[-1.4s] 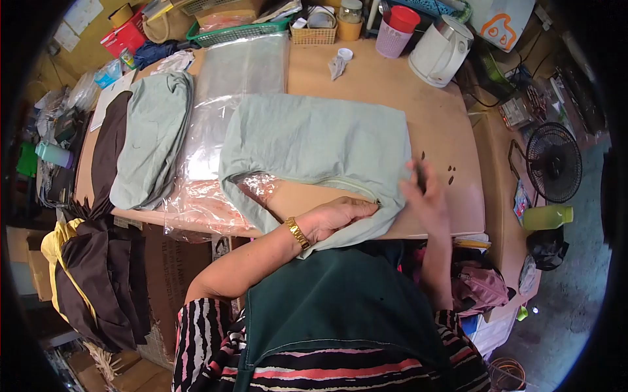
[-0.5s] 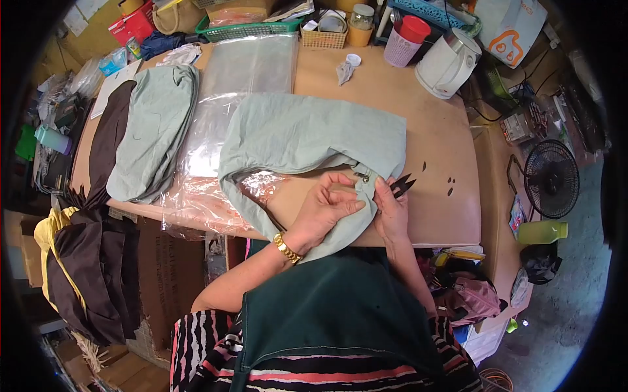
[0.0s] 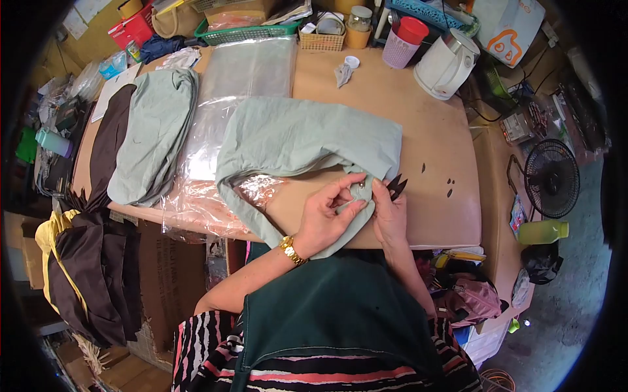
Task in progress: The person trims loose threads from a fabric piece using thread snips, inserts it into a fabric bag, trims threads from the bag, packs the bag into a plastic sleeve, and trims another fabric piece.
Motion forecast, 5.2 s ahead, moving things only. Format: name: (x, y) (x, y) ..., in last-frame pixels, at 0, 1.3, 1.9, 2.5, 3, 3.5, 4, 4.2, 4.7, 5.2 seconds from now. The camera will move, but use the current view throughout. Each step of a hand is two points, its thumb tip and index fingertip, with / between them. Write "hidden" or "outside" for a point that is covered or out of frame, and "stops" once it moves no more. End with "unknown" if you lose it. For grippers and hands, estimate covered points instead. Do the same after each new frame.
black thread snips: (395, 188) (380, 212) (379, 207) (393, 188) (360, 171) (320, 152) (327, 206) (334, 198) (320, 194) (320, 195)
left hand: (362, 203)/(362, 177) (352, 189)/(349, 194) (360, 202)/(352, 205) (351, 221)/(346, 218) (244, 196)/(240, 177) (272, 191)/(293, 206) (289, 203)/(298, 195) (290, 205)/(290, 184) (278, 186)/(284, 193) (296, 203)/(293, 200)
right hand: (376, 177)/(375, 191) (377, 216)/(385, 202) (374, 209)/(385, 204) (379, 189)/(383, 202) (351, 185)/(354, 171) (310, 153)/(314, 150) (312, 200)/(315, 195) (309, 199)/(316, 199) (320, 202)/(321, 181) (315, 200)/(320, 182)

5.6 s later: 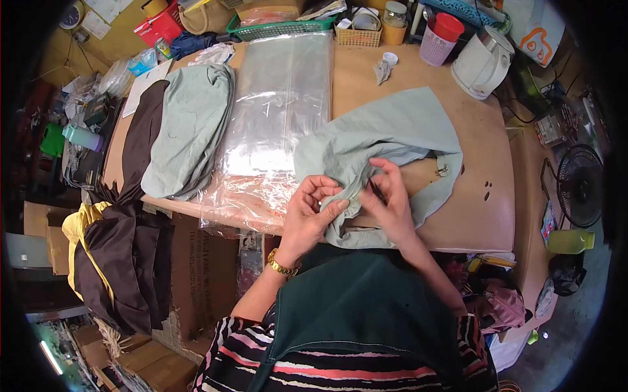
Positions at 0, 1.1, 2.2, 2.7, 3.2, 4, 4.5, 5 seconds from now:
pale green fabric shoulder bag: (365, 132) (365, 126) (369, 124) (367, 122) (366, 122) (366, 121) (368, 117) (373, 120)
black thread snips: (378, 192) (385, 211) (406, 207) (398, 211) (393, 209) (392, 208) (387, 206) (452, 161)
left hand: (346, 205)/(336, 185) (371, 210)/(372, 180) (373, 209)/(376, 197) (368, 198)/(366, 201) (370, 203)/(367, 201) (365, 204)/(360, 210) (365, 204)/(358, 212) (288, 202)/(284, 207)
right hand: (358, 195)/(370, 168) (373, 200)/(378, 196) (383, 211)/(383, 206) (392, 214)/(397, 199) (388, 212)/(400, 208) (385, 211)/(401, 201) (382, 209)/(395, 206) (444, 166)/(453, 163)

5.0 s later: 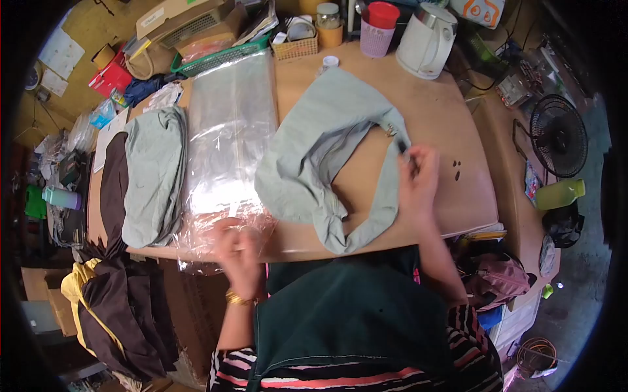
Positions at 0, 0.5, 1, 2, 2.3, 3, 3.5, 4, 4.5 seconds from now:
pale green fabric shoulder bag: (316, 132) (316, 134) (309, 170) (320, 178) (347, 159) (350, 175) (348, 108) (347, 170) (340, 170)
black thread snips: (406, 153) (391, 94) stops
left hand: (250, 232)/(248, 237) (322, 217)/(313, 225) (231, 226)/(217, 219) (230, 131)/(228, 147) (308, 175)/(303, 162) (273, 204)/(270, 172) (214, 92)/(220, 93) (270, 221)/(272, 213) (283, 211)/(276, 202)
right hand: (399, 160)/(408, 155) (381, 115)/(385, 97) (416, 177)/(412, 162) (416, 115)/(415, 118) (403, 136)/(409, 119) (431, 185)/(428, 157) (476, 70)/(472, 64) (431, 201)/(429, 197) (422, 201)/(428, 188)

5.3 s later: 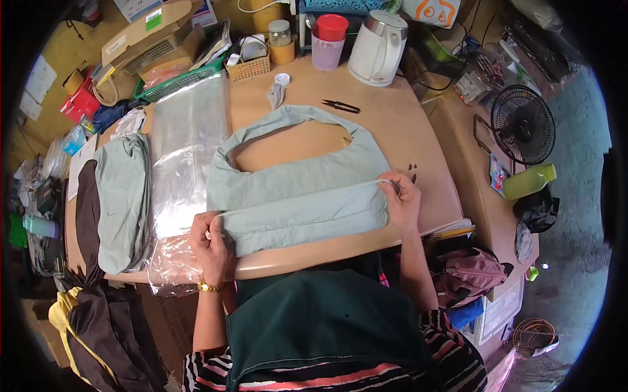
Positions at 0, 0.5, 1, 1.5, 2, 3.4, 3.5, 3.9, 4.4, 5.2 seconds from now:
pale green fabric shoulder bag: (299, 198) (295, 201) (295, 202) (295, 201) (309, 203) (306, 210) (305, 207) (304, 202) (288, 213) (291, 219)
left hand: (220, 216)/(222, 218) (215, 231)/(209, 233) (250, 245)/(262, 247) (240, 246)/(249, 256) (245, 206)/(242, 214) (281, 233)/(263, 202) (268, 205)/(266, 192) (191, 179)/(226, 163) (226, 179)/(239, 169) (227, 186)/(260, 184)
right hand: (384, 181)/(383, 181) (391, 157)/(398, 151) (227, 200)/(235, 193) (234, 195)/(241, 191) (364, 185)/(381, 181) (339, 227)/(349, 188) (343, 206)/(349, 180) (407, 149)/(375, 143) (268, 174)/(276, 172) (230, 160)/(242, 161)

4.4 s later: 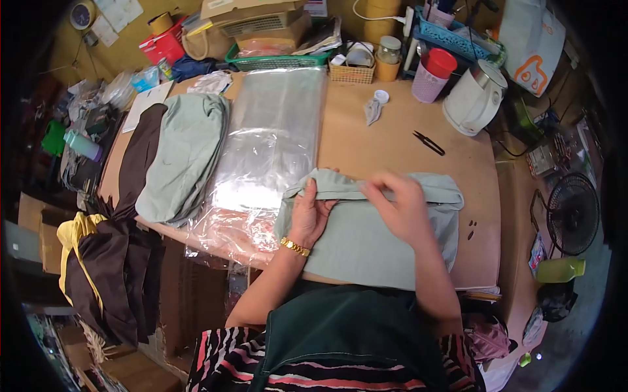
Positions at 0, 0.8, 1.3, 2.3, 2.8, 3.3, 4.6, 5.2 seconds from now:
pale green fabric shoulder bag: (365, 233) (361, 238) (362, 227) (363, 240) (362, 248) (376, 229) (368, 211) (364, 224)
left hand: (310, 177)/(324, 171) (309, 184)/(339, 193) (277, 174)/(301, 168) (419, 215)/(413, 231) (427, 234)/(437, 227) (323, 156)/(328, 125) (364, 219)/(357, 184) (344, 238)/(333, 201)
right hand: (363, 192)/(368, 191) (320, 160)/(330, 165) (396, 178)/(414, 179) (415, 170)/(414, 178) (406, 173)/(406, 177) (432, 175)/(446, 151) (376, 244)/(390, 208) (384, 263)/(392, 227)

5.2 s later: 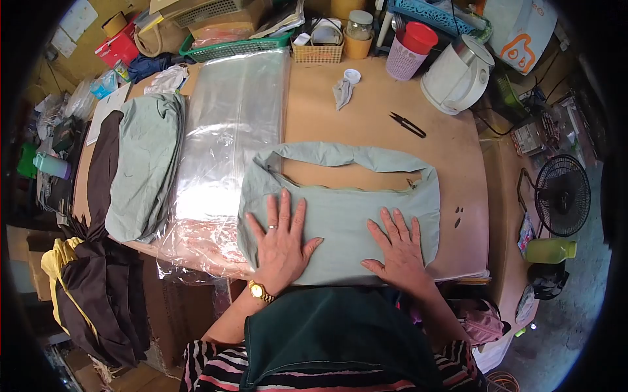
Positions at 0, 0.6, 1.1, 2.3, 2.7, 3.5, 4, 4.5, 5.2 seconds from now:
pale green fabric shoulder bag: (341, 223) (342, 218) (348, 212) (359, 204) stops
clear plastic sleeve: hidden hidden hidden (220, 156) (224, 165) (218, 168) (212, 194) (125, 331) (266, 277)
left hand: (320, 240)/(304, 202) (345, 242)/(330, 194) (253, 283)/(249, 222) (202, 196)/(202, 182) (191, 165)/(191, 166) (172, 199)/(170, 188) (188, 228)/(191, 216) (83, 371)/(81, 364) (348, 263)/(350, 251)
right hand: (365, 263)/(372, 224) (358, 227)/(370, 191) (393, 216)/(404, 184) (264, 266)/(262, 261) (255, 297)/(247, 292) (196, 201)/(187, 170) (189, 235)/(181, 209) (181, 228)/(179, 214) (352, 231)/(345, 231)

